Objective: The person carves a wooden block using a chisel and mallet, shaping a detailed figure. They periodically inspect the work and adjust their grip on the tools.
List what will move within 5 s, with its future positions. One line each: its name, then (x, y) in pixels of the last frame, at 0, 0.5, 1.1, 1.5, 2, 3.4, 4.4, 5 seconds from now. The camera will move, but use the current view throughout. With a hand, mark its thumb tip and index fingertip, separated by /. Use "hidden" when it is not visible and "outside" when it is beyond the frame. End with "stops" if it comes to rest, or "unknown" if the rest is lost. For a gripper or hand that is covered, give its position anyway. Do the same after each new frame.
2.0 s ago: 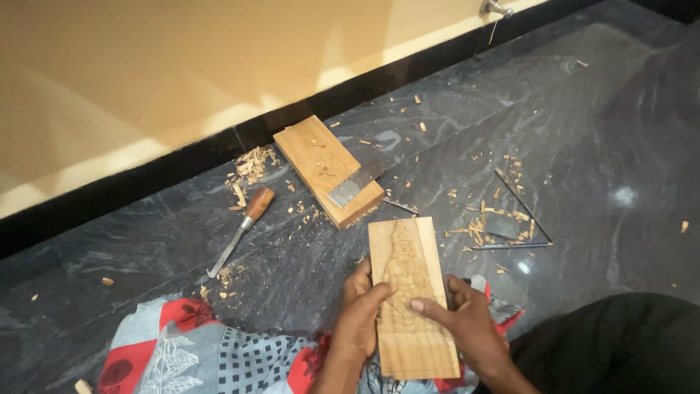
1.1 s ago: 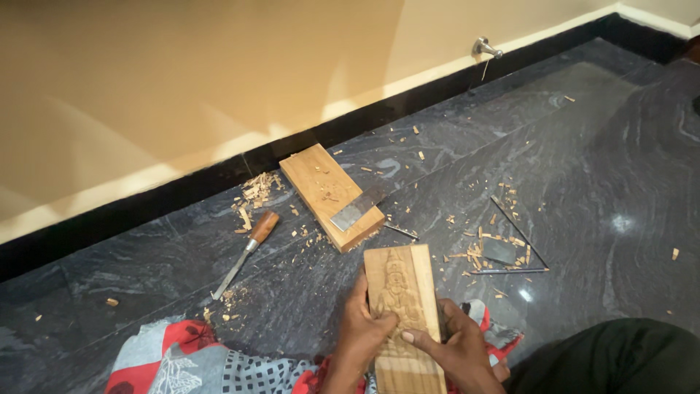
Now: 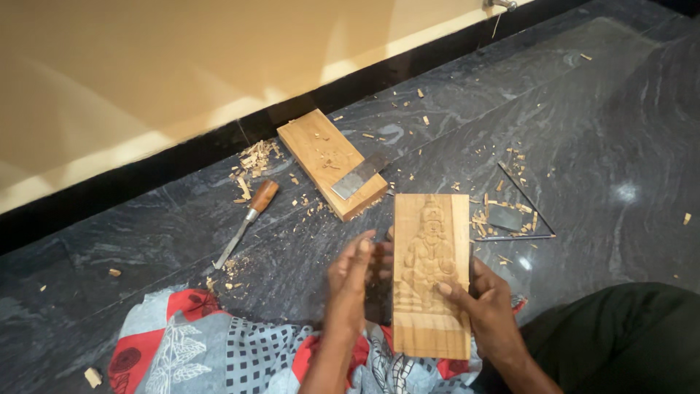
wooden block with carved figure: (431, 276) (428, 277) (399, 269) (394, 268) (394, 263) (387, 262) (381, 259) (352, 254)
thin all-metal carving chisel: hidden hidden hidden (493, 290) (489, 294) (467, 271) (464, 273) (421, 253)
left hand: (364, 247)/(373, 238) (397, 265)/(403, 241) (362, 241)/(389, 238) (355, 238)/(382, 236) (350, 237)/(377, 229) (350, 235)/(373, 231) (348, 230)/(370, 231) (325, 221)/(338, 229)
right hand: (440, 286)/(439, 257) (438, 288)/(436, 256) (531, 271)/(516, 251) (501, 294)/(481, 287) (492, 294)/(477, 287) (472, 277)/(455, 266) (468, 285)/(458, 277) (435, 267)/(426, 258)

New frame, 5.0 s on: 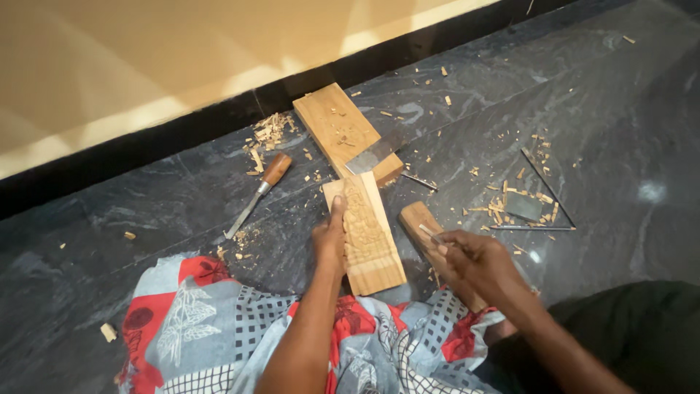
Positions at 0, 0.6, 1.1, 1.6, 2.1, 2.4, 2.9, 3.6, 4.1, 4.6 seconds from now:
wooden block with carved figure: (365, 234) (363, 224) (364, 220) stops
thin all-metal carving chisel: (436, 239) (421, 257) (422, 242) (394, 220) (384, 222) (396, 209) (386, 216) (382, 213) (380, 217) (378, 224)
left hand: (340, 200)/(353, 208) (336, 197)/(345, 207) (383, 250)/(319, 205) (393, 255)/(323, 206) stops
right hand: (450, 253)/(441, 243) (427, 268)/(428, 261) (429, 253)/(425, 247) (403, 228)/(394, 212) (395, 226)/(388, 218) (406, 213)/(396, 205) (404, 221)/(385, 215) (398, 213)/(380, 216) (394, 219)/(378, 219) (393, 246)/(379, 225)

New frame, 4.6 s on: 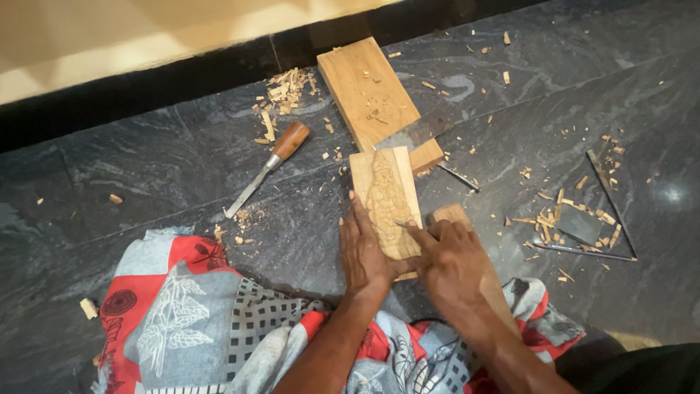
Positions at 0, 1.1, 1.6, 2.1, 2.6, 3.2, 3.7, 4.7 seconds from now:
thin all-metal carving chisel: (408, 228) (418, 222) (410, 222) (412, 225) (408, 229) (431, 231) (422, 223) (416, 215)
left hand: (420, 261)/(347, 194) (426, 263)/(345, 194) (429, 263)/(347, 196) (429, 263)/(350, 196) (400, 248)/(349, 197) (428, 261)/(347, 193) stops
right hand: (422, 256)/(410, 229) (439, 227)/(418, 221) (432, 227)/(412, 220) (429, 235)/(413, 226) (401, 256)/(407, 230) (446, 245)/(436, 228) (440, 229)/(424, 221) (436, 210)/(424, 211)

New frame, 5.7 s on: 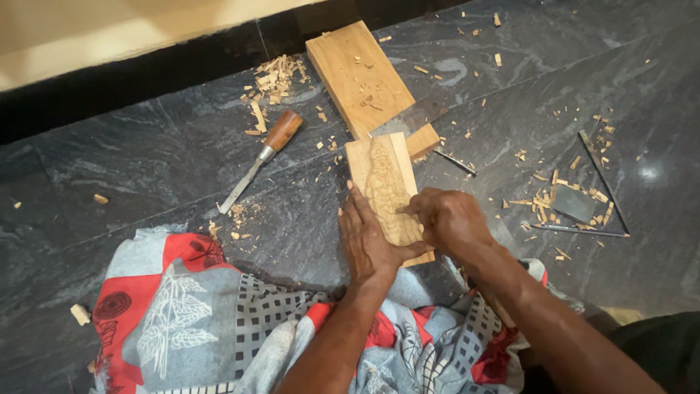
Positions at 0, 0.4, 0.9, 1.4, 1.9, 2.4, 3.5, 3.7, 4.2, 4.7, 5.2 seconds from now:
wooden block with carved figure: (388, 200) (391, 199) (390, 203) (389, 202) (391, 198) (395, 199) (390, 209) (403, 242) (397, 236) stops
thin all-metal carving chisel: (408, 209) (417, 213) (429, 220) (412, 217) (448, 215) (479, 213) (441, 204) (441, 201) (428, 254) (422, 248) (417, 249)
left hand: (430, 248)/(348, 185) (393, 215)/(349, 181) (426, 248)/(348, 184) (427, 246)/(348, 183) (389, 214)/(351, 184) (433, 268)/(349, 203) (443, 269)/(355, 209) (447, 302)/(363, 241) (425, 306)/(354, 222) (415, 301)/(353, 228) (414, 300)/(350, 226)
right hand: (425, 224)/(408, 212) (404, 226)/(405, 212) (443, 228)/(430, 212) (418, 237)/(410, 211) (388, 228)/(383, 215) (491, 206)/(486, 195) (456, 225)/(446, 202) (458, 224)/(448, 203) (450, 266)/(430, 252) (441, 248)/(428, 244) (437, 259)/(420, 249)

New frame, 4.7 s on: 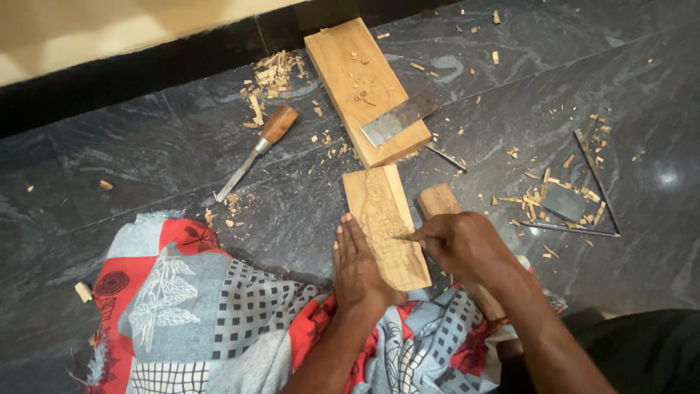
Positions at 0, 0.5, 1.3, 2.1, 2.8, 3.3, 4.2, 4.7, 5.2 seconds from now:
wooden block with carved figure: (386, 229) (384, 229) (384, 233) (390, 243) (401, 236) (392, 232) (569, 214) (578, 238) (597, 248)
thin all-metal carving chisel: (410, 238) (406, 239) (404, 237) (506, 259) (510, 250) (507, 242) (695, 193) outside outside
left hand: (404, 290)/(345, 217) (403, 289)/(342, 216) (395, 269)/(352, 222) (420, 306)/(406, 239) (433, 256)/(366, 211) (402, 245)/(357, 234) (522, 319)/(502, 242) (519, 342)/(514, 288) (539, 363)/(531, 292)
right hand: (428, 238)/(416, 234) (425, 249)/(409, 239) (411, 245)/(407, 232) (515, 273)/(507, 254) (514, 262)/(500, 245) (510, 252)/(498, 241) (640, 208)/(609, 190) outside/(638, 208) outside/(656, 204)

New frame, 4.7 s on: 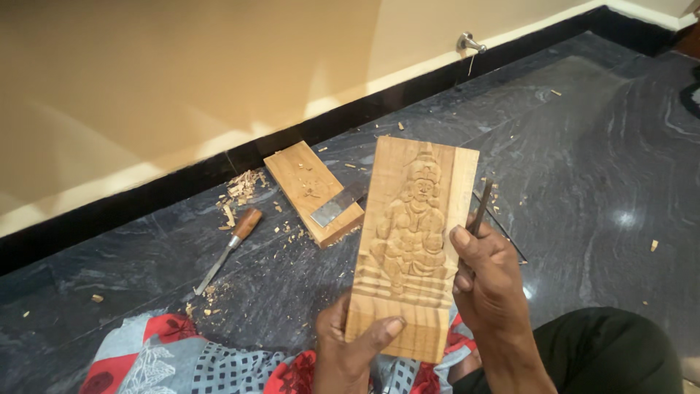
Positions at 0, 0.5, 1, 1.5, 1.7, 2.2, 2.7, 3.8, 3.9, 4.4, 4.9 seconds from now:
wooden block with carved figure: (411, 248) (412, 249) (414, 252) (392, 254) (376, 255) (328, 259) stops
thin all-metal carving chisel: (480, 213) (482, 212) (486, 214) (459, 221) (427, 230) (370, 271) (346, 266) stops
left hand: (394, 323)/(393, 292) (395, 326)/(395, 288) (382, 330)/(395, 299) (370, 306)/(365, 263) (352, 273)/(353, 266) (308, 261)/(300, 271) (311, 258)/(297, 272) (302, 258)/(299, 273) stops
right hand: (460, 233)/(439, 225) (464, 231)/(440, 220) (470, 232)/(442, 221) (440, 239)/(425, 233) (410, 244)/(400, 241) (380, 284)/(374, 272) (364, 276)/(349, 263) (360, 260)/(341, 262) (357, 256)/(341, 262) (360, 263)/(343, 264) (364, 269)/(344, 264)

